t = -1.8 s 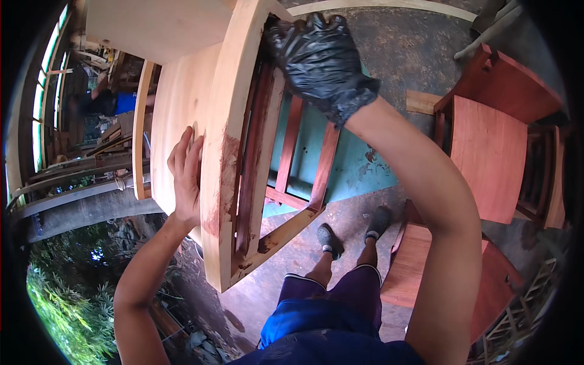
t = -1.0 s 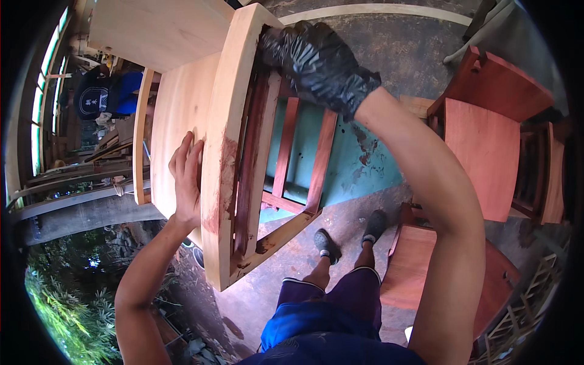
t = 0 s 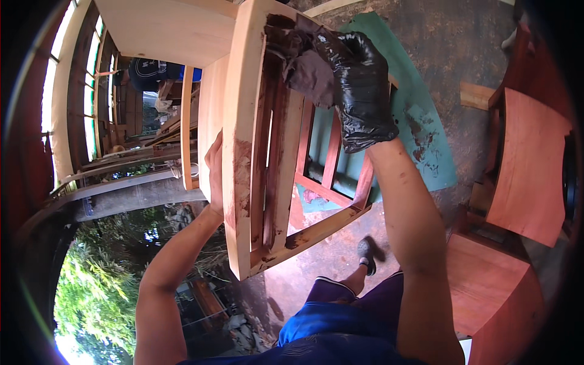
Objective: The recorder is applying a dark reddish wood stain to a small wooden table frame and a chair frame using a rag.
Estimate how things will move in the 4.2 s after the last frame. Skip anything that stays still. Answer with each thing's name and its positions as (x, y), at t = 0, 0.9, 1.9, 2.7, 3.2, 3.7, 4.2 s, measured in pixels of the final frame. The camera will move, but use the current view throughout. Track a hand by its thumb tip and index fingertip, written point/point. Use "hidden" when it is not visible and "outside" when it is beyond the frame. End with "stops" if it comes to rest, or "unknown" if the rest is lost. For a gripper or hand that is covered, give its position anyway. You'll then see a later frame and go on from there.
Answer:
partly stained wooden armchair: (251, 132) (243, 120) (226, 122) (248, 127) (247, 122) (231, 121) hidden
dark stain-soaked rag: (306, 66) (304, 69) hidden (318, 49) (322, 76) (353, 72) hidden
left hand: (245, 164)/(230, 134) (264, 170)/(245, 131) (268, 168)/(248, 130) (264, 167)/(247, 131) (261, 165)/(245, 130) (270, 164)/(250, 129) unknown
right hand: (314, 42)/(319, 37) (303, 41)/(295, 27) (323, 35)/(321, 23) (311, 41)/(302, 29) (314, 57)/(305, 45) (329, 23)/(349, 19) (351, 10)/(353, 14)

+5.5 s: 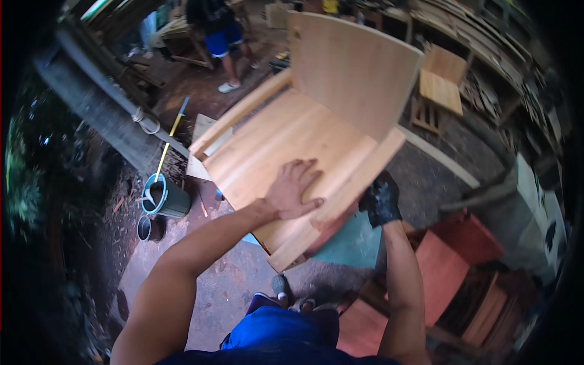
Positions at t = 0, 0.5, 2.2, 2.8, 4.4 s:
partly stained wooden armchair: (301, 151) (307, 167) (306, 168) (305, 161) (303, 175)
dark stain-soaked rag: (367, 199) (361, 189) (372, 171) (375, 168) (311, 229)
left hand: (318, 201)/(318, 171) (306, 200)/(312, 170) (311, 201)/(312, 167) (311, 201)/(311, 169) (307, 201)/(309, 167)
right hand: (369, 180)/(370, 175) (361, 178)/(363, 169) (381, 159)/(383, 158) (387, 152)/(389, 155) (315, 225)/(315, 222)

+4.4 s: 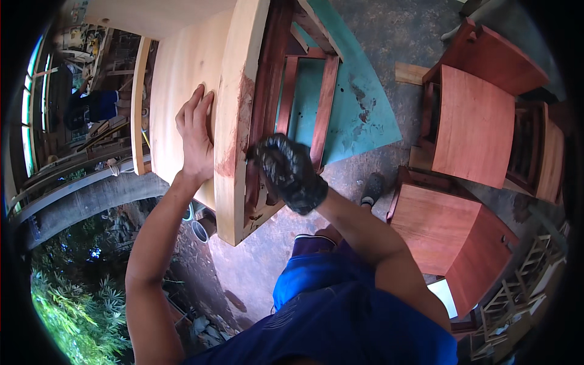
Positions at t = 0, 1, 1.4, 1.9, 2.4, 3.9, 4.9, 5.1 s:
partly stained wooden armchair: (228, 100) (230, 124) (231, 125) (226, 146) (223, 168) (255, 113) (232, 77) (235, 71)
dark stain-soaked rag: (258, 160) (286, 114) (324, 174) (366, 210) (372, 185) (320, 130) (308, 83) (312, 79)
left hand: (237, 130)/(210, 94) (239, 119)/(215, 78) (226, 107)/(208, 74) (214, 90)/(200, 67) (171, 218)/(162, 204) (268, 168)/(255, 149) (332, 165)/(288, 162) (328, 164)/(288, 161)
right hand: (258, 153)/(259, 148) (283, 96)/(285, 91) (346, 163)/(342, 141) (374, 216)/(389, 193) (380, 190)/(381, 176) (318, 135)/(322, 126) (283, 73)/(278, 66) (294, 72)/(288, 65)

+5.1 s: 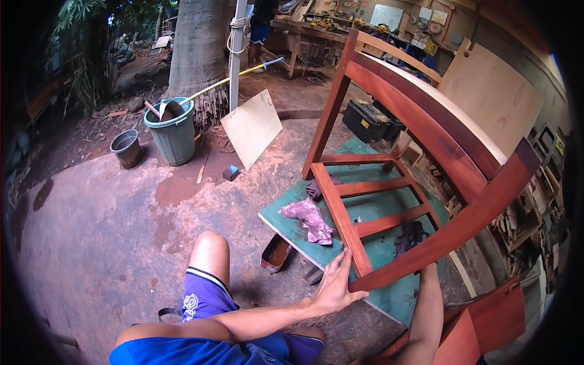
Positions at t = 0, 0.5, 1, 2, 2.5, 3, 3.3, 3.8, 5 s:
partly stained wooden armchair: (420, 160) (437, 175) (432, 182) (438, 175) (440, 174) (442, 175) (447, 178) (446, 173) (441, 170)
dark stain-soaked rag: (409, 233) (400, 225) (405, 218) (467, 164) (474, 160) (512, 209) (484, 169) (464, 166) (420, 151)
left hand: (367, 295)/(347, 248) (332, 252)/(325, 205) (318, 237)/(319, 192) (413, 25)/(420, 43) (427, 42)/(429, 49) (427, 47)/(430, 51) (458, 65)/(450, 67) (462, 64)/(461, 71) (447, 44)/(444, 55)
right hand: (411, 215)/(412, 207) (396, 227)/(397, 217) (400, 222)/(402, 209) (461, 175)/(467, 161) (477, 181)/(482, 174) (511, 209)/(513, 206) (477, 179)/(487, 164) (458, 178)/(471, 154) (414, 159)/(415, 146)

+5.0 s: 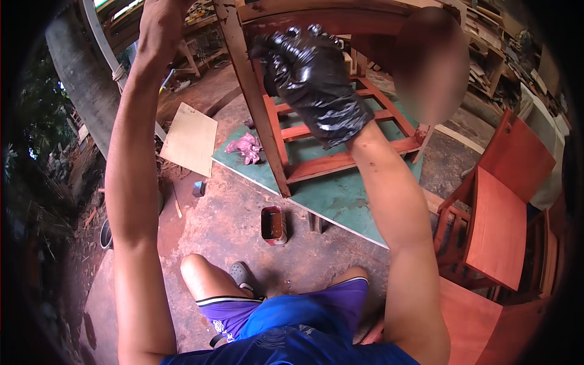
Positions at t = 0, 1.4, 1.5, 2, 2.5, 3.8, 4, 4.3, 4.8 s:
partly stained wooden armchair: (333, 55) (325, 51) (321, 52) (326, 49) (326, 45) (317, 50) (299, 56) (295, 58) (303, 44)
dark stain-soaked rag: (265, 55) (351, 28) (295, 23) (264, 28) (261, 20) (272, 30) (266, 38) (270, 32) (340, 29)
right hand: (262, 66)/(257, 55) (342, 28)/(332, 11) (295, 35)/(282, 18) (280, 20)/(278, 15) (248, 19)/(249, 17) (271, 26)/(271, 23) (259, 6)/(257, 10) (257, 6)/(253, 18) (339, 22)/(339, 13)

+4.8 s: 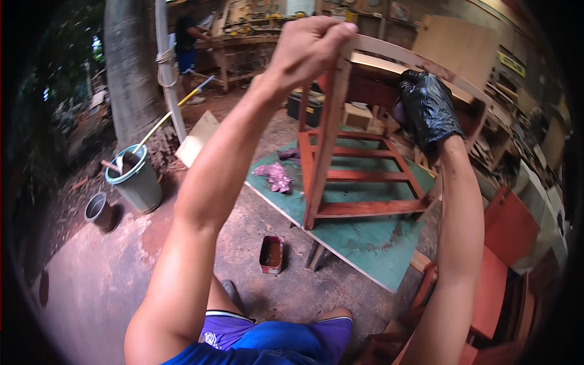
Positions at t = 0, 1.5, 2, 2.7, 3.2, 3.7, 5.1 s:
partly stained wooden armchair: (388, 114) (399, 123) (414, 127) (407, 123) (407, 126) (407, 126) (378, 120)
dark stain-soaked rag: (403, 105) (454, 109) (361, 73) (388, 89) (458, 114) (355, 77) (356, 83)
left hand: (351, 27)/(351, 33) (340, 24)/(350, 30) (343, 20)/(354, 26) (332, 24)/(345, 29) (340, 25)/(349, 27) (334, 20)/(348, 26) (350, 24)/(354, 35)
right hand: (405, 99)/(406, 92) (460, 103)/(459, 107) (373, 67)/(373, 64) (387, 81)/(391, 86) (458, 103)/(459, 107) (360, 64)/(353, 54) (357, 68)/(355, 58)

